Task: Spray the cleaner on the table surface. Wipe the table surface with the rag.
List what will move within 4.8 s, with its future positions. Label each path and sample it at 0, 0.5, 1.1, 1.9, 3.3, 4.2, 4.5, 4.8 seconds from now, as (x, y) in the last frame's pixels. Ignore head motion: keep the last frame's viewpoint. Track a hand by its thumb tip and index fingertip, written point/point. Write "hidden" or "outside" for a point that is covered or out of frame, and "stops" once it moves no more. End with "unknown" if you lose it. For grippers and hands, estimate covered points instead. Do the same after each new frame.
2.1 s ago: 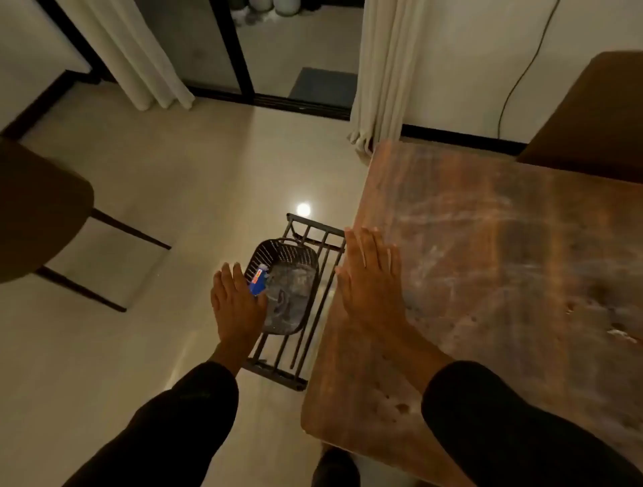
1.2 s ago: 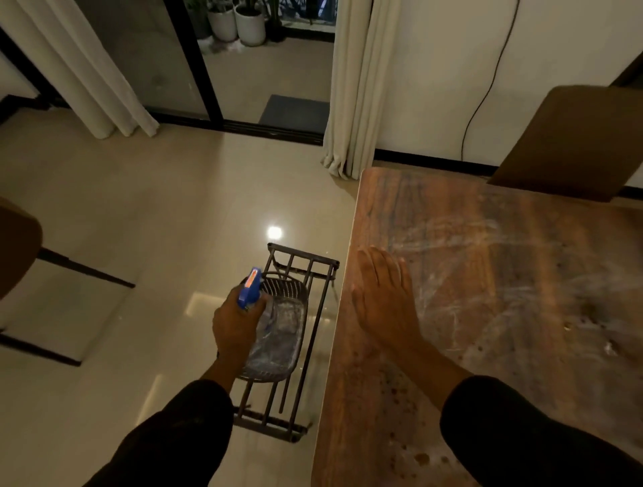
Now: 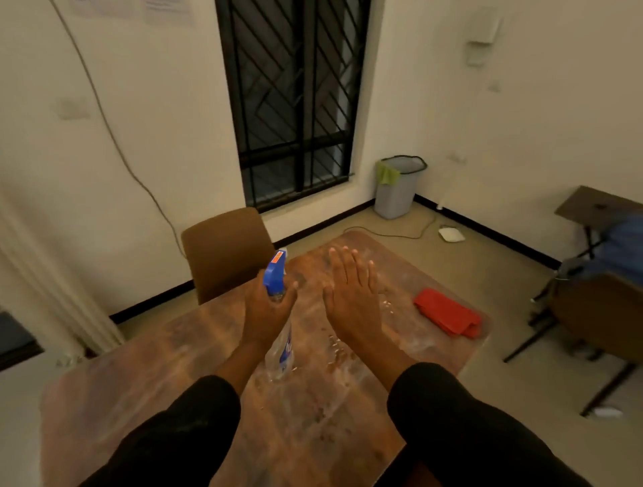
clear spray bottle with blue nozzle: (275, 284) (388, 292) (403, 292) (295, 295) (34, 477) (31, 474) (17, 454) (1, 454)
red rag: (448, 312) (448, 312) (441, 312) (332, 297) (169, 373) (164, 383) (105, 416) (111, 398)
left hand: (296, 285)/(285, 281) (403, 296)/(396, 298) (416, 295)/(411, 292) (309, 293)/(304, 287) (56, 467)/(44, 472) (53, 466)/(44, 463) (41, 444)/(30, 439) (23, 440)/(14, 439)
right hand: (320, 285)/(335, 254) (433, 290)/(444, 270) (433, 314)/(447, 293) (332, 278)/(334, 277) (149, 370)/(165, 345) (132, 394)/(145, 362) (89, 429)/(77, 409) (68, 428)/(63, 403)

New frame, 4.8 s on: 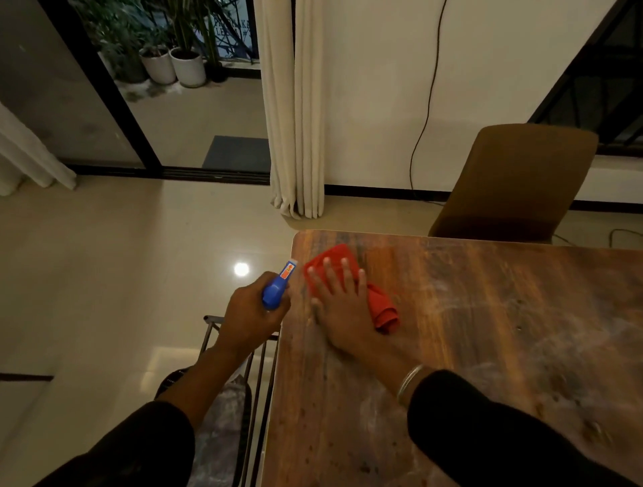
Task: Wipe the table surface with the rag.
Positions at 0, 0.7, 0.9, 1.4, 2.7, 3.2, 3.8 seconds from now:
clear spray bottle with blue nozzle: (274, 292) (268, 283) (272, 280) (280, 303) (452, 265) (490, 248) (450, 246)
red rag: (347, 285) (327, 252) (444, 259) (350, 319) (441, 354) (469, 307) (451, 270)
left hand: (296, 294)/(286, 284) (286, 284)/(280, 275) (290, 283)/(284, 272) (300, 307)/(294, 297) (473, 272)/(469, 263) (510, 256)/(500, 240) (471, 254)/(460, 233)
right hand: (314, 296)/(316, 265) (311, 256)/(305, 235) (434, 251)/(441, 231) (313, 331)/(323, 289) (417, 362)/(409, 329) (422, 303)/(415, 282) (422, 270)/(412, 253)

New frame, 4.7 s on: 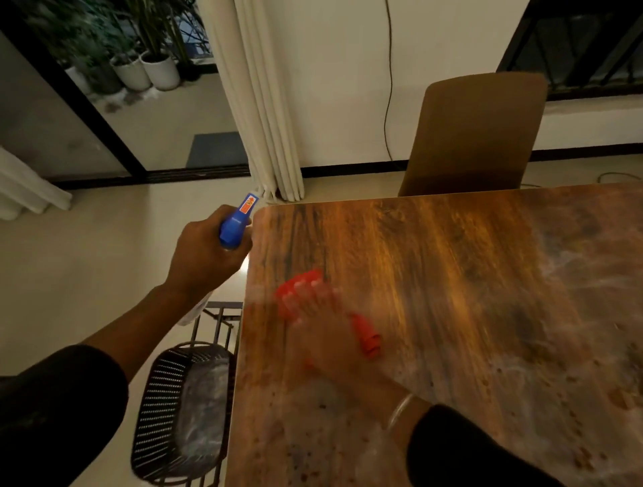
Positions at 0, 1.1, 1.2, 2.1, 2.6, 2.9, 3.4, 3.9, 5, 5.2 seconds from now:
clear spray bottle with blue nozzle: (233, 230) (543, 221) (590, 227) outside outside (616, 195) (598, 165) outside outside outside
red rag: (321, 314) (549, 316) (632, 317) outside (596, 277) outside (616, 198) outside outside outside
left hand: (256, 231)/(244, 217) (561, 232)/(547, 218) (627, 241)/(587, 221) outside outside (629, 211)/(627, 188) (606, 178)/(607, 153) outside outside outside
right hand: (298, 325)/(293, 294) (528, 320)/(508, 292) (610, 311)/(591, 284) outside (575, 283)/(556, 257) outside (582, 207)/(581, 183) (636, 199)/(624, 183) outside outside

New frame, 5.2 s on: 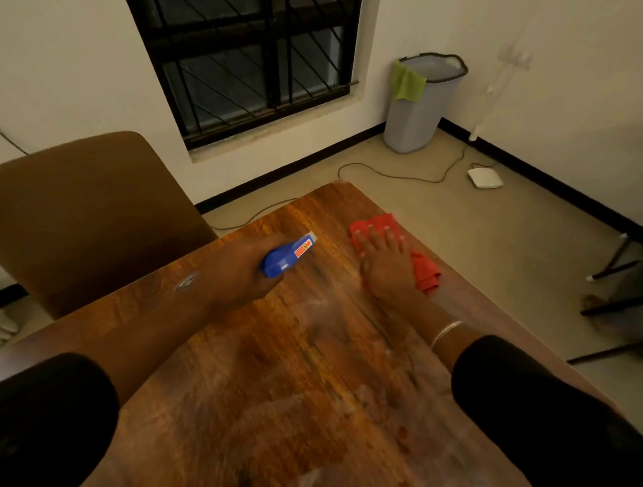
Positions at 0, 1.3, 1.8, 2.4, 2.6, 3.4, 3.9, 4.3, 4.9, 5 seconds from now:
clear spray bottle with blue nozzle: (280, 260) (218, 260) (249, 292) (113, 353) outside (287, 402) (367, 371) (438, 434) outside outside
red rag: (392, 251) (377, 221) (424, 271) (228, 425) (240, 406) (365, 372) (493, 311) (516, 384) (636, 471) (626, 477)
left hand: (294, 272)/(292, 244) (230, 272)/(234, 240) (254, 308)/(251, 268) (129, 381)/(132, 326) (8, 465)/(24, 390) (297, 437)/(294, 383) (375, 384)/(387, 385) (445, 456)/(471, 459) outside outside
right hand: (363, 252)/(361, 230) (354, 215)/(363, 201) (401, 268)/(403, 245) (198, 452)/(188, 406) (201, 420)/(211, 371) (345, 380)/(329, 344) (467, 301)/(470, 273) (503, 377)/(480, 350) outside outside/(629, 409)

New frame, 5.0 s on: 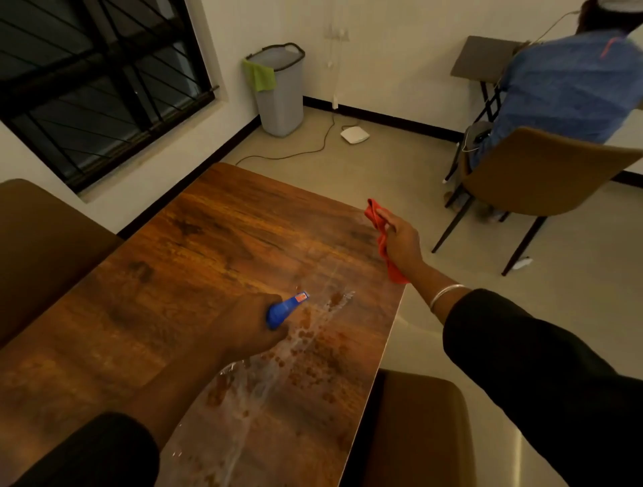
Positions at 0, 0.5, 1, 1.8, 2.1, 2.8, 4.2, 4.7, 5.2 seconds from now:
clear spray bottle with blue nozzle: (280, 312) (270, 265) (295, 233) (302, 231) (301, 238) (260, 258) (156, 332) (181, 332) (221, 320)
red rag: (384, 241) (293, 333) (326, 241) (384, 227) (352, 290) (304, 374) (252, 428) (302, 445) (334, 353)
left hand: (287, 326)/(282, 319) (282, 273)/(278, 260) (305, 243)/(303, 227) (313, 241)/(312, 225) (310, 247)/(306, 235) (273, 268)/(270, 253) (177, 338)/(162, 330) (201, 340)/(190, 328) (238, 328)/(230, 319)
right hand: (389, 222)/(376, 210) (296, 359)/(274, 344) (308, 256)/(301, 238) (381, 230)/(380, 209) (349, 311)/(335, 286) (309, 404)/(282, 383) (260, 444)/(230, 427) (306, 472)/(276, 442) (326, 372)/(314, 339)

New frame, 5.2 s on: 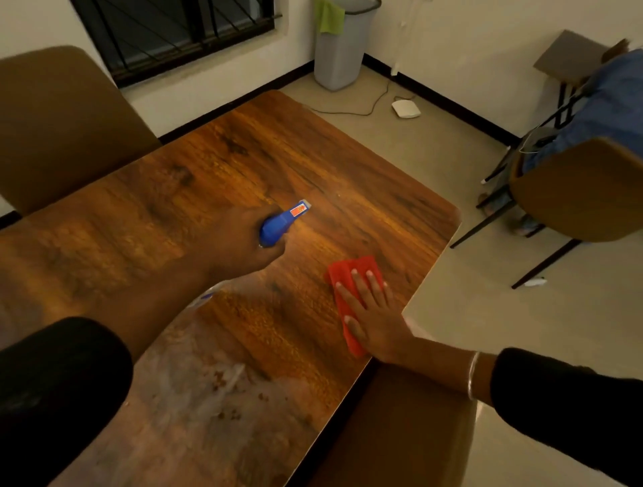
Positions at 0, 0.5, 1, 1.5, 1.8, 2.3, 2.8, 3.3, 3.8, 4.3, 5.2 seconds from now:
clear spray bottle with blue nozzle: (275, 228) (227, 247) (91, 280) (0, 333) (24, 339) (87, 431) outside outside outside outside outside
red rag: (358, 299) (326, 298) (219, 291) (211, 279) (216, 439) (228, 463) (173, 441) (78, 372) outside outside (63, 463)
left hand: (289, 241)/(285, 229) (240, 261)/(242, 237) (116, 290)/(107, 272) (36, 342)/(16, 324) (46, 355)/(40, 325) (96, 457)/(105, 422) outside outside outside outside outside
right hand: (346, 314)/(341, 281) (320, 312)/(312, 278) (212, 308)/(200, 274) (205, 293)/(194, 262) (221, 467)/(193, 433) (231, 486)/(211, 448) (156, 471)/(139, 429) (65, 392)/(40, 364) outside outside (60, 475)/(25, 449)

